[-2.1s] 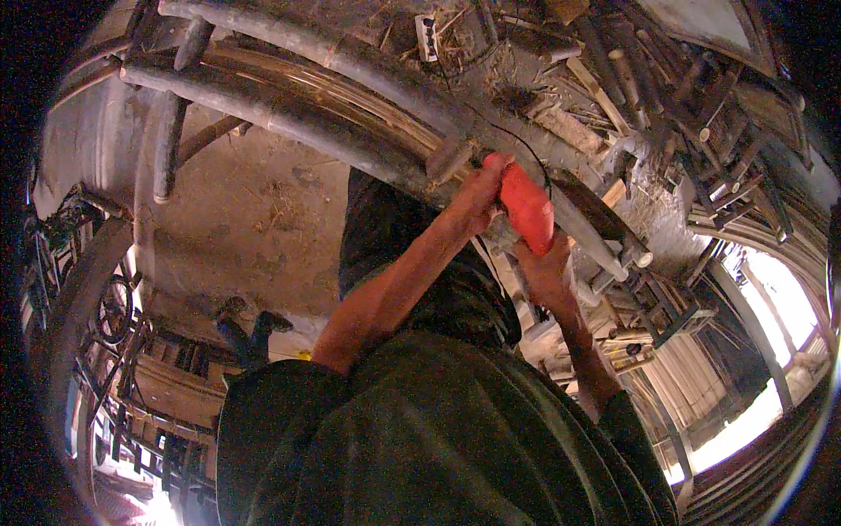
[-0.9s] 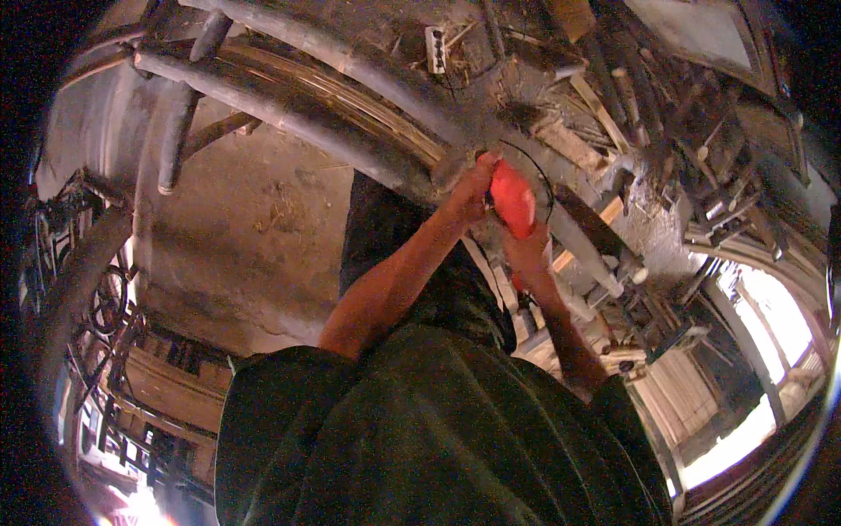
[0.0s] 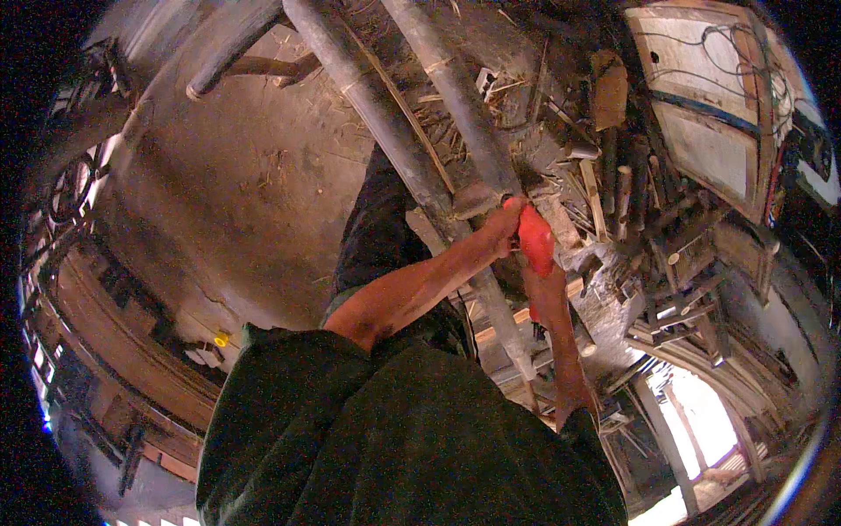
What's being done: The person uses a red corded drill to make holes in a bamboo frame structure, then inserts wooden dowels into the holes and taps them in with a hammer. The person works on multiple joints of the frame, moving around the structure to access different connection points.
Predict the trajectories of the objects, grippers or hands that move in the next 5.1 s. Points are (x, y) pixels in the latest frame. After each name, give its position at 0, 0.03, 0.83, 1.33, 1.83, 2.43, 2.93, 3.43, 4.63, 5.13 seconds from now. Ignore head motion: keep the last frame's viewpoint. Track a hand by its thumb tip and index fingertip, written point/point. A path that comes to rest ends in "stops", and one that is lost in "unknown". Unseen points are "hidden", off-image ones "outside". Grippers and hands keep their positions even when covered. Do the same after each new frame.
red corded drill: (535, 238) (535, 238) (533, 241) (570, 275) (669, 241) hidden (282, 0) outside (245, 37) (252, 20)
left hand: (524, 198)/(528, 212) (524, 198)/(527, 212) (530, 203)/(534, 215) (570, 233)/(565, 250) (351, 209)/(355, 204) (305, 267)/(306, 270) (181, 168)/(184, 168) (187, 115)/(188, 117) outside/(274, 23) outside/(282, 13)
right hand: (526, 265)/(528, 270) (527, 265)/(529, 270) (525, 273)/(531, 264) (555, 288)/(558, 268) (639, 295)/(643, 284) unknown

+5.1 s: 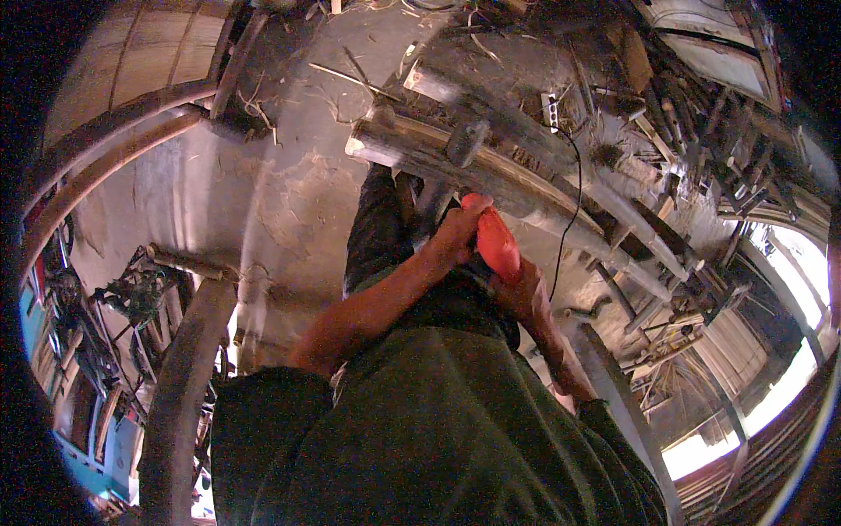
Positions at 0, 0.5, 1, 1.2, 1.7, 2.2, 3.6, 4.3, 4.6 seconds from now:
red corded drill: (495, 242) (494, 236) (490, 232) (486, 228) (491, 231) (488, 230) (511, 44) (482, 33) (452, 54)
left hand: (485, 198)/(489, 211) (485, 191)/(491, 204) (482, 188)/(487, 200) (476, 183)/(484, 195) (477, 188)/(489, 207) (475, 190)/(484, 207) (413, 180)/(405, 132) stops
right hand: (492, 276)/(500, 260) (489, 268)/(499, 260) (488, 267)/(500, 252) (486, 262)/(500, 244) (487, 269)/(495, 256) (486, 266)/(494, 257) (533, 68)/(537, 50) (498, 52)/(492, 43) (476, 58)/(464, 44)

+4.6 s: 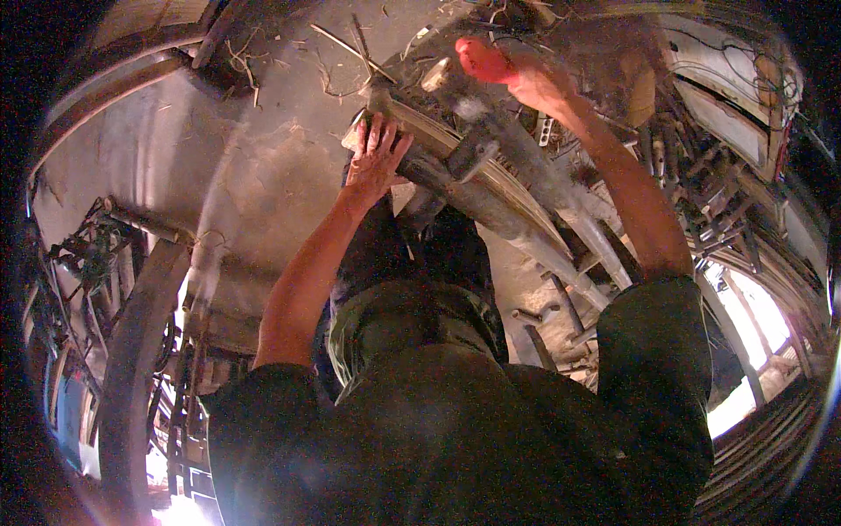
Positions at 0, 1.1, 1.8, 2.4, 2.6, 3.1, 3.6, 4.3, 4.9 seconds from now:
red corded drill: (484, 60) (578, 211) (553, 222) (547, 219) (553, 214) (561, 195) (562, 195) (556, 192) (548, 188)
left hand: (405, 182)/(409, 133) (537, 172)/(543, 192) (547, 175)/(549, 195) (542, 169)/(543, 194) (541, 160)/(545, 180) (543, 145)/(554, 171) (542, 141)/(556, 170) (537, 141)/(552, 172) (529, 136)/(546, 170)
right hand: (509, 73)/(501, 54) (569, 260)/(569, 257) (530, 252)/(530, 262) (528, 251)/(530, 255) (535, 245)/(538, 250) (551, 231)/(554, 239) (549, 226)/(553, 235) (548, 226)/(554, 233) (536, 220)/(540, 229)

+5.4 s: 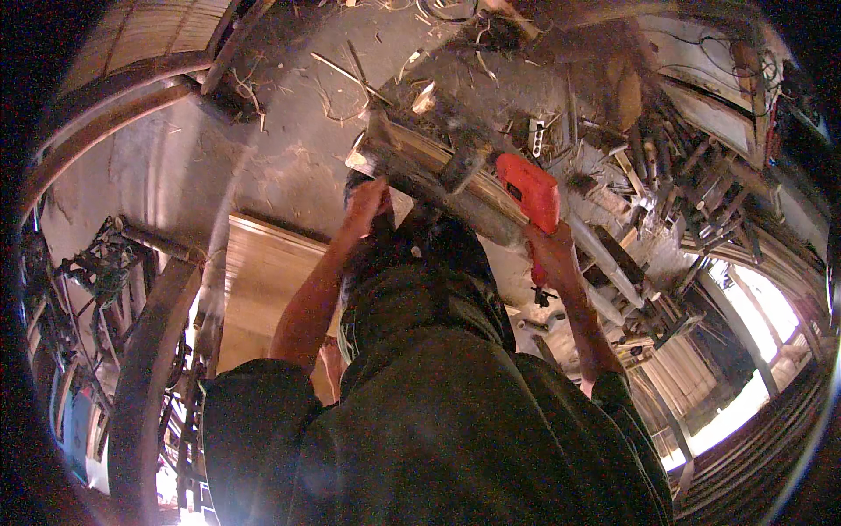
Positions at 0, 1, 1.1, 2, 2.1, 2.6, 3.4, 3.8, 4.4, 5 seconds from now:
red corded drill: (531, 192) (595, 331) (593, 342) (501, 285) (496, 273) (475, 317) (364, 273) (335, 240) (344, 203) (337, 182)
black power cord: hidden (481, 277) (463, 250) (329, 166) (331, 195) (325, 250) (332, 201) stops
left hand: (386, 195)/(386, 187) (509, 178)/(509, 203) (482, 123)/(485, 144) (296, 187)/(293, 185) (306, 193)/(300, 190) (314, 194)/(308, 189) (390, 149)/(388, 133) (404, 153)/(387, 139) (421, 158)/(409, 132) (424, 166)/(425, 141)
right hand: (527, 229)/(531, 238) (538, 368)/(541, 342) (533, 367)/(538, 342) (466, 327)/(468, 307) (456, 318)/(464, 298) (428, 342)/(436, 325) (332, 295)/(336, 289) (306, 250)/(312, 245) (312, 211)/(321, 206) (314, 202)/(325, 201)

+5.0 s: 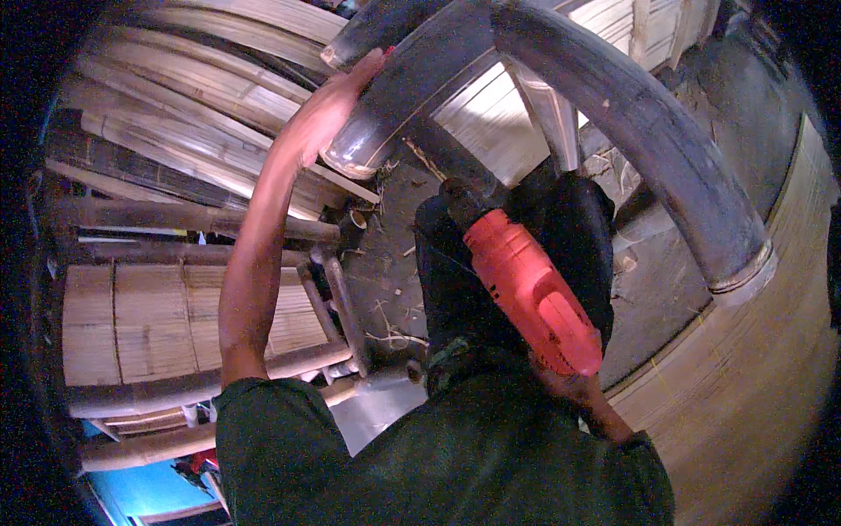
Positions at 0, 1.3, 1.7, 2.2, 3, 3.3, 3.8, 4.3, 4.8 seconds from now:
red corded drill: (528, 289) (505, 298) (488, 313) (501, 295) (526, 288) (544, 281) (551, 297) (550, 286) (548, 270)
left hand: (379, 47)/(403, 73) (372, 53)/(373, 76) (359, 60)/(364, 108) (360, 63)/(357, 112) (376, 61)/(379, 98) (375, 62)/(383, 98) (381, 66)/(385, 98) (382, 65)/(381, 104) (383, 62)/(371, 99)
right hand: (537, 347)/(546, 329) (507, 364)/(516, 326) (490, 376)/(501, 343) (505, 373)/(523, 335) (521, 373)/(531, 345) (522, 374)/(527, 341) (533, 378)/(540, 348) (530, 373)/(539, 343) (537, 360)/(551, 328)

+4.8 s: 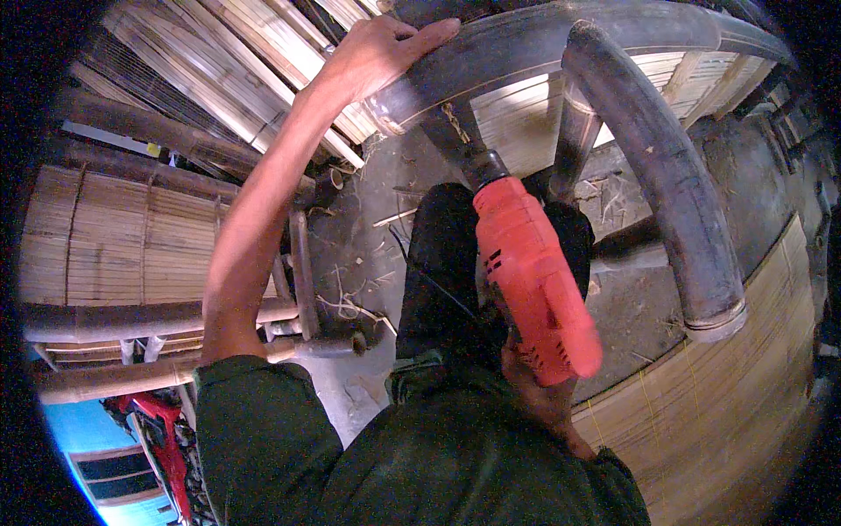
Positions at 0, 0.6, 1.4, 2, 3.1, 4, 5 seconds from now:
red corded drill: (534, 274) (583, 309) (532, 286) (531, 284) (526, 282) (529, 286) (569, 332)
left hand: (448, 32)/(414, 62) (454, 35)/(432, 41) (443, 33)/(424, 43) (446, 32)/(424, 48) stops
right hand: (506, 355)/(524, 328) (525, 387)/(532, 364) (502, 364)/(512, 341) (502, 360)/(510, 335) (499, 362)/(515, 341) (496, 368)/(508, 347) (522, 385)/(540, 363)

